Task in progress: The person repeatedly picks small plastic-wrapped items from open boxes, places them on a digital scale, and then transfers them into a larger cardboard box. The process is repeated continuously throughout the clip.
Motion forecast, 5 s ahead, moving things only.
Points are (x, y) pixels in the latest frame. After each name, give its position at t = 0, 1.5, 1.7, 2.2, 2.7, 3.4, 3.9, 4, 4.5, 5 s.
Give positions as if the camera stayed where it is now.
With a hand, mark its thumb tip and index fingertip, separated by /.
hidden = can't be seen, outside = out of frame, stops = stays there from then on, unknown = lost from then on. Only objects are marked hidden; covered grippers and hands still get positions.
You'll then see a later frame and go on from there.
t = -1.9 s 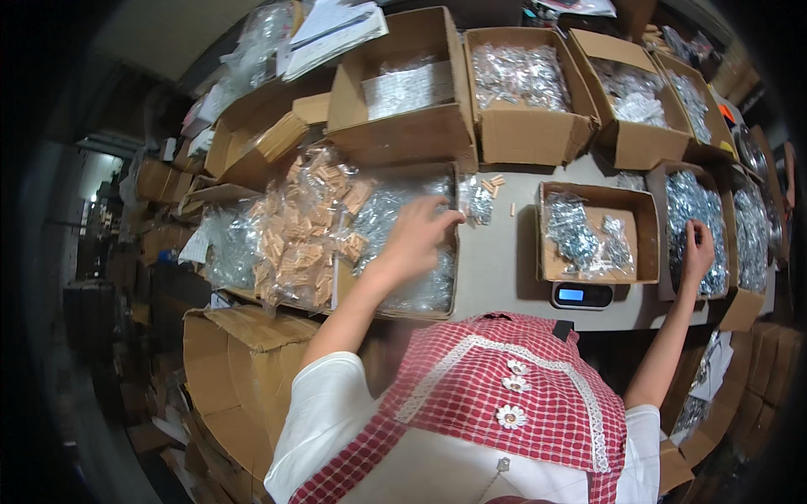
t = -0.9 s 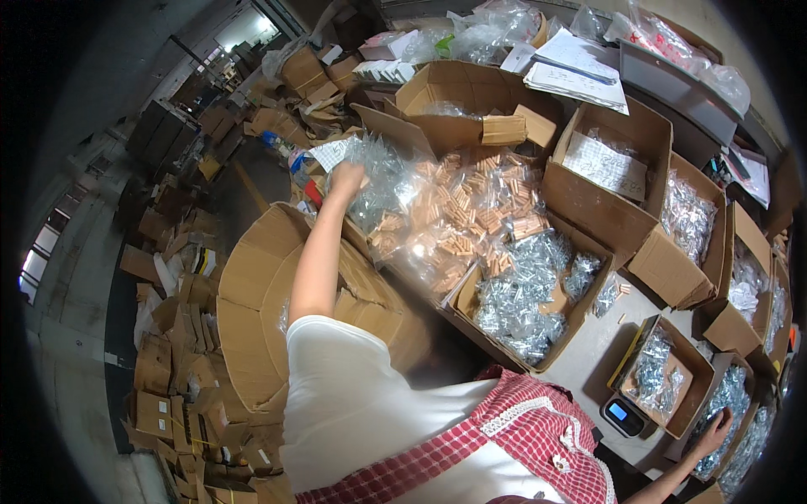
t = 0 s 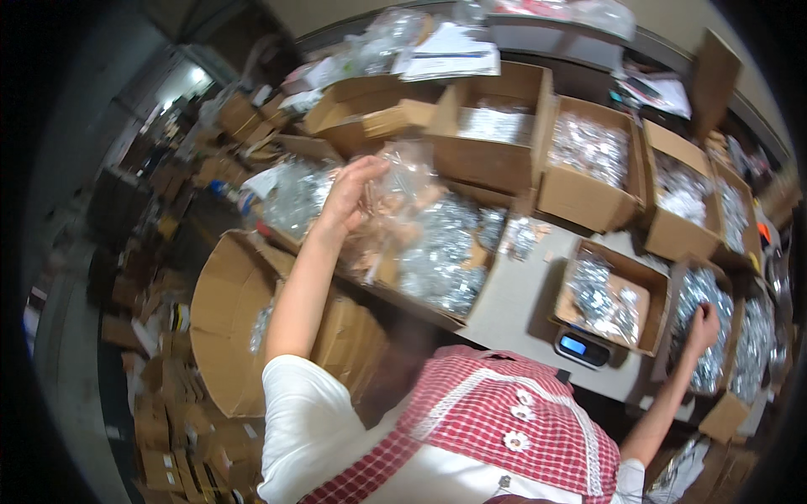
small bag of wooden dowels: (396, 202) (630, 310) stops
zip bag of long metal pieces: hidden hidden hidden hidden (221, 269) (509, 390) (593, 347) (599, 327) (612, 295) (612, 295)
left hand: (383, 163)/(384, 166) (321, 321)/(322, 322) (349, 338)/(348, 338) (328, 333)/(330, 334) (199, 289)/(201, 281) (458, 384)/(439, 386) (560, 319)/(568, 313) (567, 307)/(572, 296) (519, 274)/(518, 257) (522, 297)/(520, 277)
right hand: (701, 308)/(703, 306) (592, 417)/(595, 408) (562, 446)/(569, 434) (545, 430)/(543, 429) (539, 418)/(538, 416) (559, 425)/(554, 396) (617, 385)/(632, 353) (631, 367)/(644, 338) (669, 382)/(675, 368) (668, 388)/(667, 380)

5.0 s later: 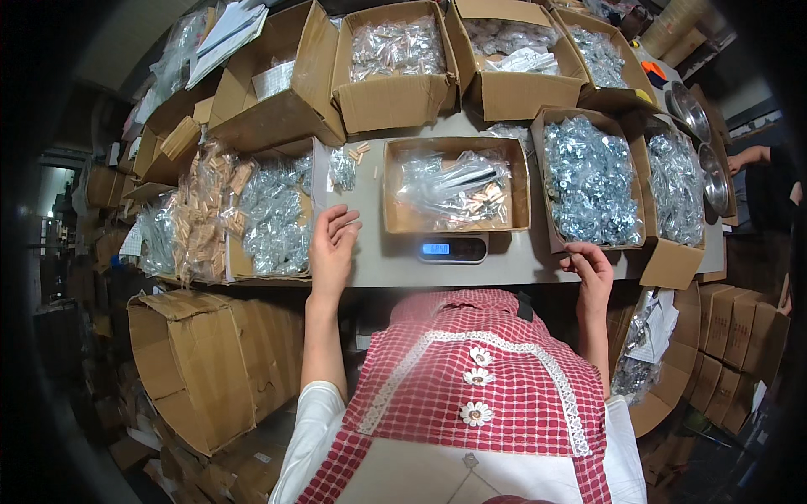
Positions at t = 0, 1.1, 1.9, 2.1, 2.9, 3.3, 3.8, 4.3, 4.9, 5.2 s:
shallow cardboard tray: (455, 185) (455, 185) (457, 193) (501, 190) (743, 188) (730, 178) (750, 191) (490, 160) (455, 199) (455, 199)
small bag of wooden dowels: (489, 199) (489, 199) (487, 208) (551, 214) hidden hidden hidden hidden hidden hidden
zip bag of long metal pieces: (454, 184) (454, 184) (453, 193) (497, 194) (734, 184) (715, 188) stops
left hand: (352, 228)/(346, 209) (366, 203)/(361, 196) (374, 230)/(374, 203) (403, 209)/(397, 167) (594, 234)/(596, 181) (591, 234)/(593, 184) (593, 214)/(602, 186) (410, 179)/(410, 168) (389, 160)/(379, 131) (508, 215)/(519, 193)
right hand: (576, 256)/(570, 248) (538, 258)/(537, 247) (552, 230)/(526, 228) (578, 238)/(556, 214) (742, 197)/(755, 206) (727, 203)/(746, 188) (762, 235)/(762, 235) (592, 185)/(587, 165) (626, 396)/(648, 391) (616, 483)/(629, 483)

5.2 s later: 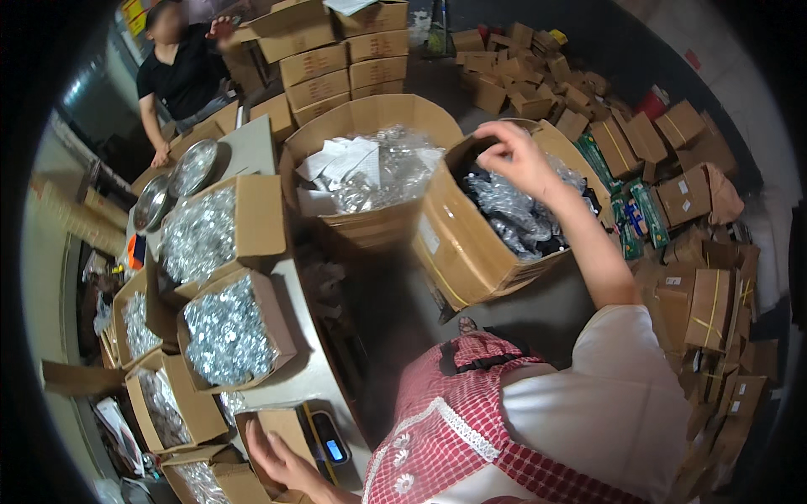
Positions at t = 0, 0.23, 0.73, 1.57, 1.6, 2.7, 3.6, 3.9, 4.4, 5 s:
plastic-wrapped black bracket: hidden hidden (475, 163) (450, 232) (447, 235) (454, 244) (452, 275) (432, 279) (446, 274) (449, 261)
plastic-wrapped black bracket: hidden hidden hidden hidden hidden (439, 214) (444, 268) (423, 272) (438, 268) (436, 251)
plastic-wrapped black bracket: hidden hidden hidden hidden hidden hidden (466, 193) (484, 184) (491, 161) (467, 236)
left hand: (269, 434)/(254, 425) (364, 339)/(358, 324) (462, 256)/(462, 240) (466, 223)/(454, 216) (464, 227)/(453, 221) (486, 235)/(479, 227) (471, 263)/(459, 258) (449, 266)/(441, 264) (464, 260)/(451, 257) (456, 253)/(454, 233)
right hand: (485, 162)/(480, 141) (512, 153)/(507, 151) (486, 146)/(488, 148) (473, 161)/(476, 163) (474, 159)/(477, 161) (478, 199)/(484, 213) (469, 202)/(474, 192) (478, 178)/(478, 181) (517, 175)/(493, 159) (516, 203)/(501, 191)

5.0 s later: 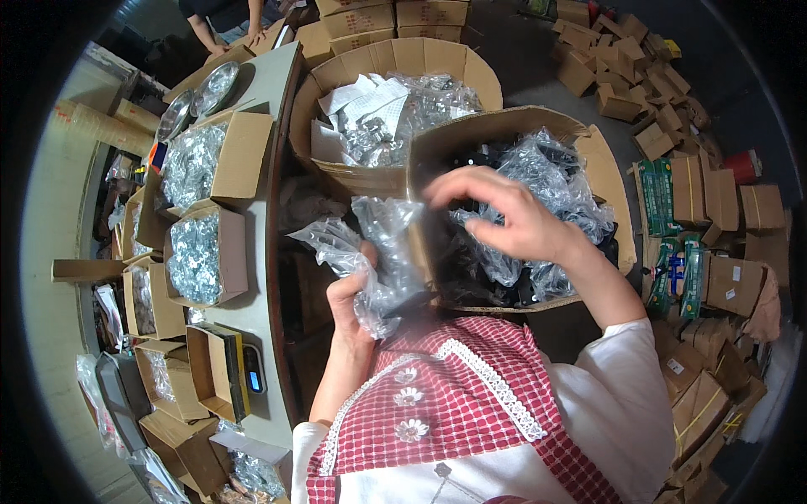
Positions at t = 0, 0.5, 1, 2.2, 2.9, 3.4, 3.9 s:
plastic-wrapped black bracket: (359, 275) (384, 288) (381, 290) (234, 238) (191, 108) (222, 83) (222, 83)
plastic-wrapped black bracket: (348, 260) (377, 278) (375, 278) (229, 230) (190, 105) (222, 83) (222, 83)
plastic-wrapped black bracket: (393, 252) (394, 271) (385, 272) (219, 218) (189, 104) (220, 84) (220, 84)
plastic-wrapped black bracket: (489, 249) (477, 243) (399, 299) (286, 182) (211, 83) (211, 83) hidden
left hand: (359, 274)/(380, 243) (390, 284)/(393, 259) (382, 276)/(394, 269) (203, 220)/(223, 202) (172, 101)/(187, 91) (198, 93)/(204, 100) (121, 264)/(128, 259)
right hand: (470, 235)/(447, 216) (493, 259)/(498, 231) (405, 320)/(412, 296) (279, 190)/(296, 202) (221, 69)/(226, 75) (368, 91)/(376, 87) (268, 107)/(265, 109)

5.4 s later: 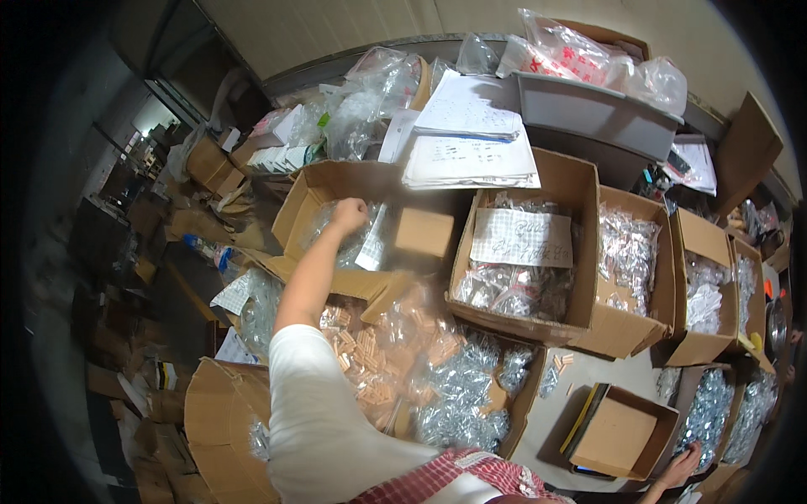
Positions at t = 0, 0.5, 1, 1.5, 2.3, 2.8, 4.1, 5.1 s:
small bag of silver fittings: (354, 227) (320, 175) (339, 172) (507, 204) (564, 245) (609, 282) (588, 434) (588, 434)
small red-striped bag of screws: hidden hidden hidden hidden (510, 259) (637, 323) (617, 446) (617, 446)
left hand: (365, 220)/(361, 214) (309, 169)/(307, 168) (335, 153)/(337, 149) (536, 216)/(541, 208) (522, 260)/(520, 258) (660, 305)/(660, 302) (650, 267)/(651, 266) (655, 289)/(651, 279)
right hand: (690, 451)/(695, 445) (688, 446)/(692, 438) (686, 443)/(689, 437) (685, 447)/(688, 441) (684, 449)/(687, 442) (689, 437)/(687, 437) (688, 448)/(687, 446) (711, 459)/(713, 453)

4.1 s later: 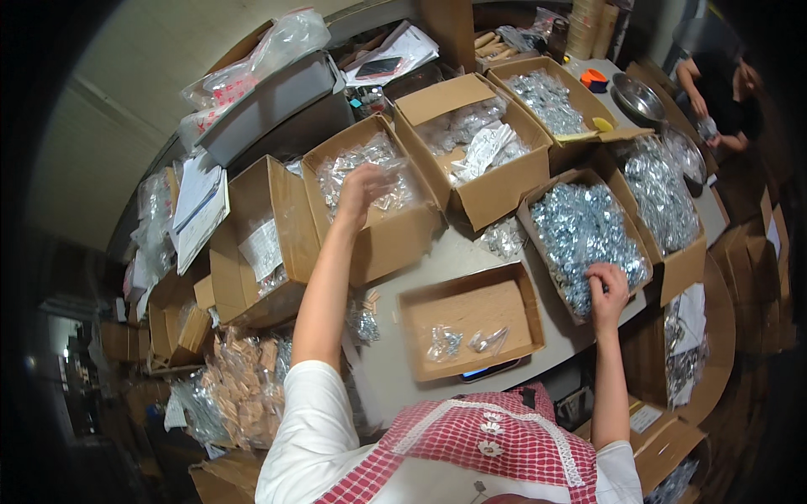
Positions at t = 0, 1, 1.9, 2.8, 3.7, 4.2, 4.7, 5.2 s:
small bag of metal pins: (386, 179) hidden hidden (457, 313) (446, 346) hidden hidden hidden
small bag of pale hardware: hidden (437, 167) hidden (456, 309) (448, 345) hidden hidden hidden
small bag of short silver screws: hidden hidden (532, 119) (459, 304) (453, 327) hidden hidden hidden
small bag of long screws: hidden hidden hidden (649, 180) (465, 340) hidden hidden hidden
small bag of bluish metal fittings: hidden hidden hidden hidden (560, 239) (469, 318) (453, 341) (453, 341)
small bag of silver bolts: hidden hidden hidden hidden hidden (346, 347) (328, 360) (379, 355)
left hand: (378, 173)/(382, 170) (436, 176)/(429, 172) (532, 121)/(528, 114) (463, 287)/(462, 272) (419, 360)/(419, 347) (352, 334)/(337, 331) (331, 368)/(324, 361) (386, 378)/(369, 337)
right hand: (596, 277)/(592, 276) (648, 263)/(644, 257) (637, 270)/(635, 264) (647, 189)/(643, 178) (561, 241)/(560, 240) (485, 287)/(482, 278) (401, 363)/(393, 340) (395, 365)/(391, 342)

